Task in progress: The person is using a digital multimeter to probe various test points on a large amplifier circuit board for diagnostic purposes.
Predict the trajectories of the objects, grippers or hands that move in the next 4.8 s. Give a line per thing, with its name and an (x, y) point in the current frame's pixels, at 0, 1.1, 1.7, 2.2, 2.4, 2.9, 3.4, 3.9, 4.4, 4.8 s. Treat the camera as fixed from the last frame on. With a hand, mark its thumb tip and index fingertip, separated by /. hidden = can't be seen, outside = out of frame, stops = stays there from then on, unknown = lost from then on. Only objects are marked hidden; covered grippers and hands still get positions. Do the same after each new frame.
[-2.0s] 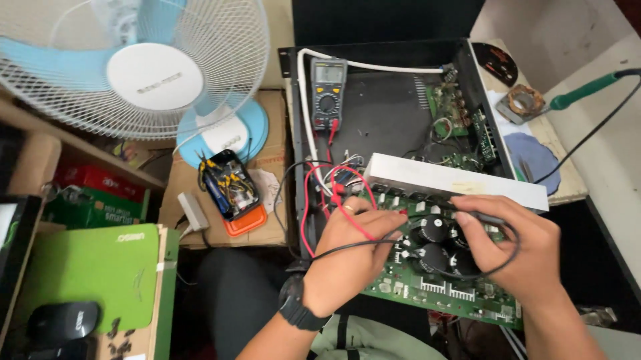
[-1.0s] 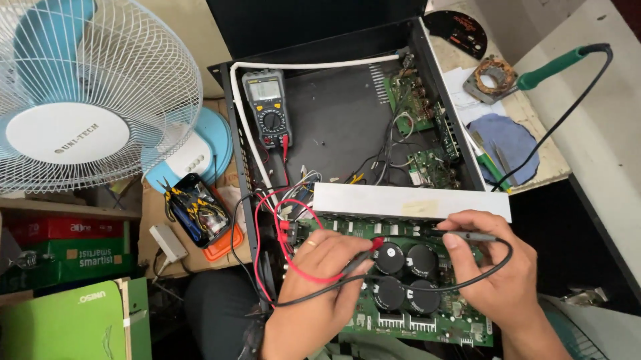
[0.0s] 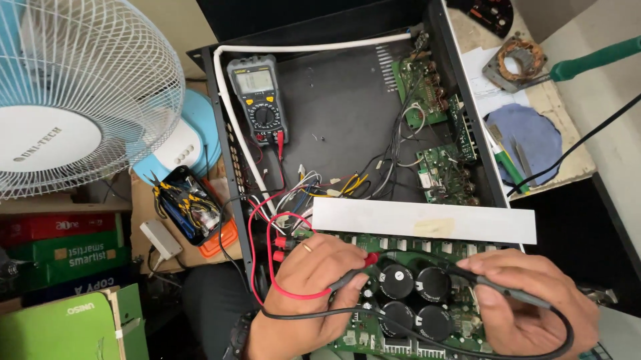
red multimeter probe: (355, 271) (351, 273) (350, 274) (358, 275) (368, 275) (377, 277) (378, 275) (380, 274) stops
black multimeter probe: (501, 288) (431, 262) (417, 259) (436, 261) (452, 267) (446, 267) stops
left hand: (360, 277)/(363, 264) (358, 273)/(361, 266) (357, 272)/(360, 270) (368, 276)/(368, 267) (378, 279)/(376, 271) (375, 272)/(382, 271) (385, 283)/(385, 272) (384, 274)/(393, 260) (386, 271)/(389, 258) (385, 273)/(387, 258)
right hand: (484, 291)/(492, 264) (424, 264)/(416, 248) (407, 264)/(404, 249) (419, 259)/(419, 252) (434, 262)/(435, 254) (431, 266)/(430, 254) stops

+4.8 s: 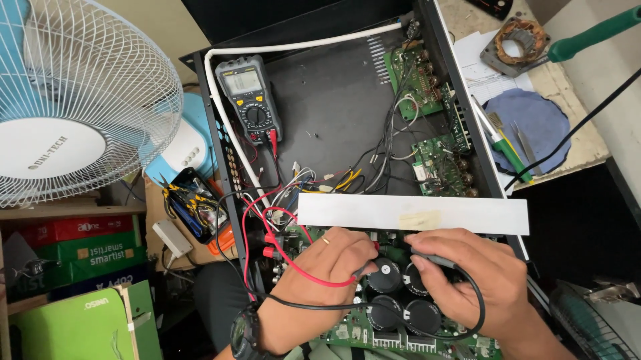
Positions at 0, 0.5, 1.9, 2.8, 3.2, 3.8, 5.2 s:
left hand: (373, 266)/(375, 251) (372, 262)/(375, 251) (374, 263)/(380, 258) (382, 268)/(381, 257) (389, 266)/(385, 252) (377, 266)/(385, 250) (368, 270)/(380, 251)

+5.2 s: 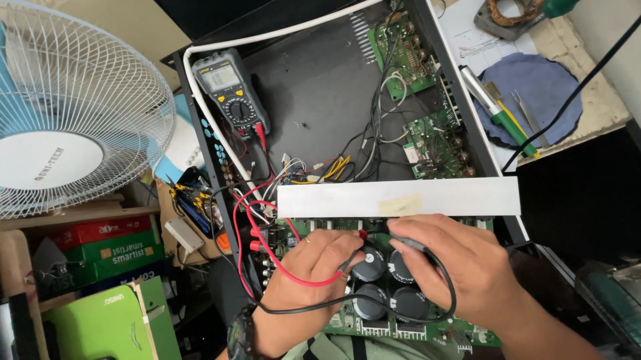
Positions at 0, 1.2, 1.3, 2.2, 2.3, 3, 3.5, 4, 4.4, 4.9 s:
red multimeter probe: (353, 252) (352, 258) (353, 258) (357, 256) (357, 258) (354, 254) (364, 263) (360, 252) (362, 258) (362, 260)
black multimeter probe: (407, 241) (397, 240) (399, 240) (400, 243) (400, 243) (454, 250) (445, 248) (447, 249) (443, 250) (441, 249)
left hand: (351, 259)/(361, 239) (353, 263)/(364, 244) (351, 264)/(364, 243) (344, 272)/(363, 243) (346, 273)/(363, 243) (344, 271)/(362, 241) (370, 269)/(378, 255) (368, 255)/(373, 245) (371, 261)/(377, 246) (371, 266)/(377, 250)
right hand: (398, 244)/(393, 227) (392, 244)/(386, 230) (393, 245)/(386, 232) (392, 245)/(388, 235) (393, 247)/(388, 235) (435, 250)/(437, 238) (429, 243)/(428, 234) (426, 243)/(429, 230) (424, 243)/(425, 235) (422, 243)/(425, 234)

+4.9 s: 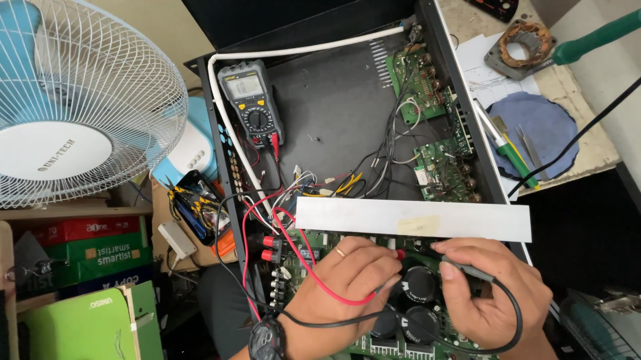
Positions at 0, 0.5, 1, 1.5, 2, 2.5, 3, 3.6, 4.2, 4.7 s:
black multimeter probe: (465, 268) (465, 268) (465, 267) (462, 267) (451, 272) stops
left hand: (397, 281)/(403, 265) (394, 277)/(400, 261) (394, 278)/(400, 262) (393, 276)/(399, 262) (389, 275)/(395, 261) stops
right hand: (446, 261)/(448, 252) (446, 260)/(448, 252) (446, 259)/(446, 253) (444, 261)/(446, 251) (435, 261)/(434, 256) (436, 258)/(436, 249) stops

